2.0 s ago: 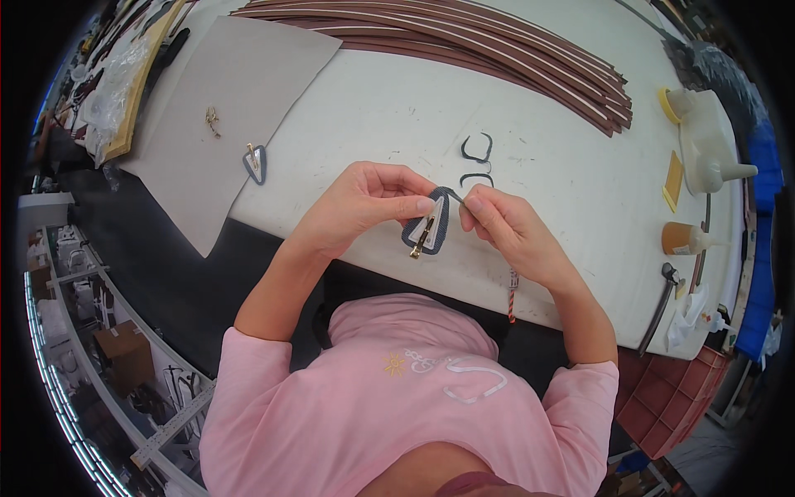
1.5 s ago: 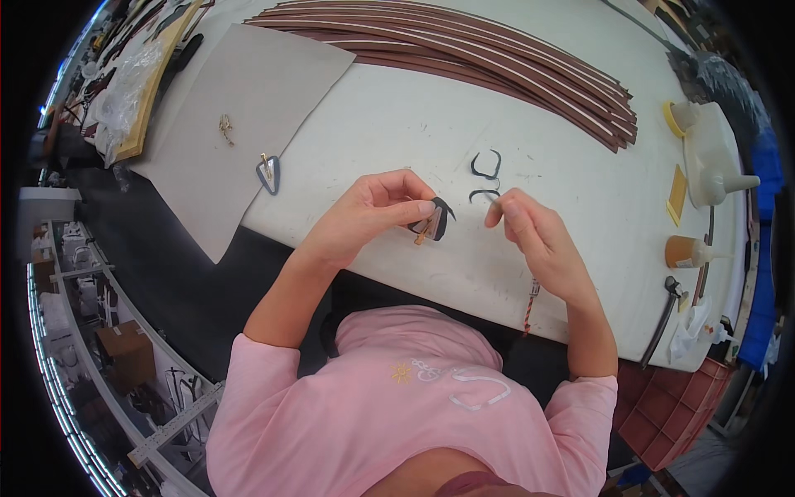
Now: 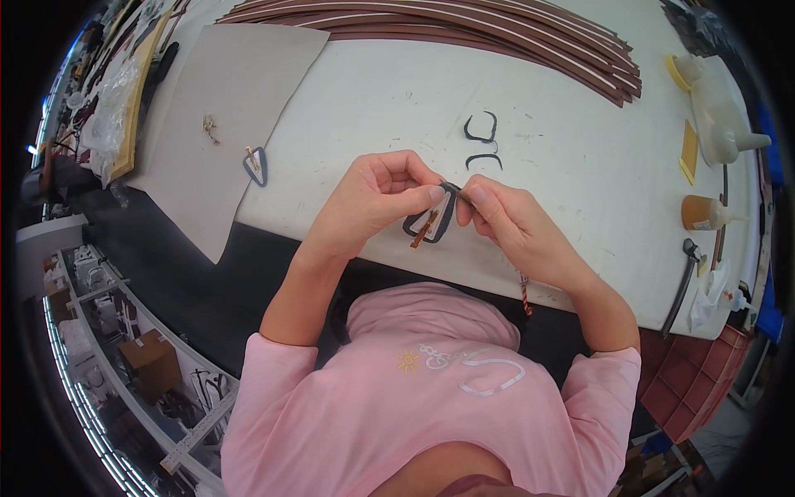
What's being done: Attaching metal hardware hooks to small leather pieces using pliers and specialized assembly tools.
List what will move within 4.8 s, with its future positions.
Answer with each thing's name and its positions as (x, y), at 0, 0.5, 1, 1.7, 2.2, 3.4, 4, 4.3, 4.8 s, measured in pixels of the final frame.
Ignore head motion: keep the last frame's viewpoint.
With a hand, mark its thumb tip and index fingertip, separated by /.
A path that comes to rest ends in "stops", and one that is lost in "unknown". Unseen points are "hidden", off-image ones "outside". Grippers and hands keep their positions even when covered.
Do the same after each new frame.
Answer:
triangular blue-gray leather piece with gold hardware: (431, 217) (428, 218) (428, 218) (421, 215) (413, 201) (437, 139) (410, 142) (422, 156) (421, 158)
small dark snips with braided cord: (471, 201) (471, 205) (471, 202) (473, 207) (499, 177) (513, 169) (470, 192) (475, 190) (471, 179)
left hand: (437, 193)/(434, 193) (436, 195)/(433, 195) (437, 193)/(433, 192) (433, 197)/(429, 199) (428, 190)/(416, 189) (448, 159)/(448, 141) (419, 161)/(424, 140) (434, 175)/(437, 154) (438, 178)/(436, 153)
right hand: (475, 189)/(471, 223) (473, 188)/(469, 224) (474, 185)/(474, 224) (472, 195)/(480, 230) (483, 188)/(471, 188) (477, 174)/(479, 171) (478, 182)/(452, 209) (484, 174)/(457, 207) (483, 171)/(461, 208)

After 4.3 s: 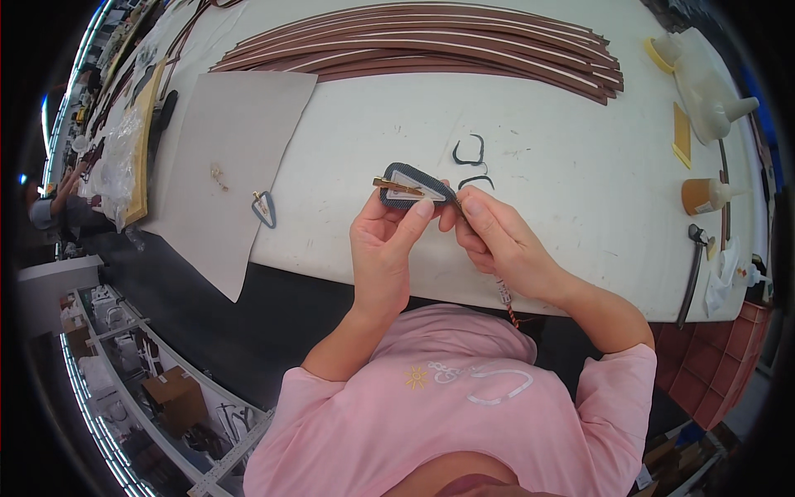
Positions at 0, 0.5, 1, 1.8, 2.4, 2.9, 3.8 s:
triangular blue-gray leather piece with gold hardware: (412, 188) (412, 190) (412, 188) (413, 193) (411, 196) (389, 182) (415, 205)
left hand: (426, 205)/(427, 184) (429, 207)/(426, 183) (431, 207)/(425, 183) (423, 209)/(423, 186) (426, 213)/(422, 188) (404, 201)/(403, 178) (426, 227)/(426, 202)
right hand: (471, 197)/(451, 232) (470, 195)/(455, 232) (470, 196)/(457, 235) (468, 200)/(461, 237) (466, 205)/(462, 240) (464, 215)/(456, 249) (464, 208)/(454, 245)

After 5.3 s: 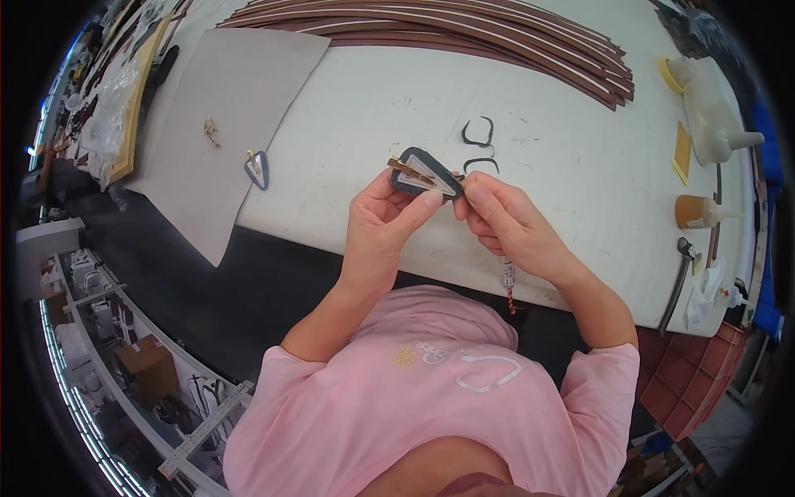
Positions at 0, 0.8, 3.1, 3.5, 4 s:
triangular blue-gray leather piece with gold hardware: (424, 175) (425, 182) (343, 173) stops
small dark snips with braided cord: (468, 189) (465, 192) (486, 173) (470, 180) (573, 131)
left hand: (436, 196)/(437, 171) (435, 201)/(437, 179) (336, 194)/(329, 189) (436, 167)/(438, 158) (462, 185)/(434, 126)
right hand: (472, 185)/(464, 224) (472, 182)/(457, 218) (486, 167)/(461, 160) (476, 178)/(458, 127) (569, 140)/(568, 119)

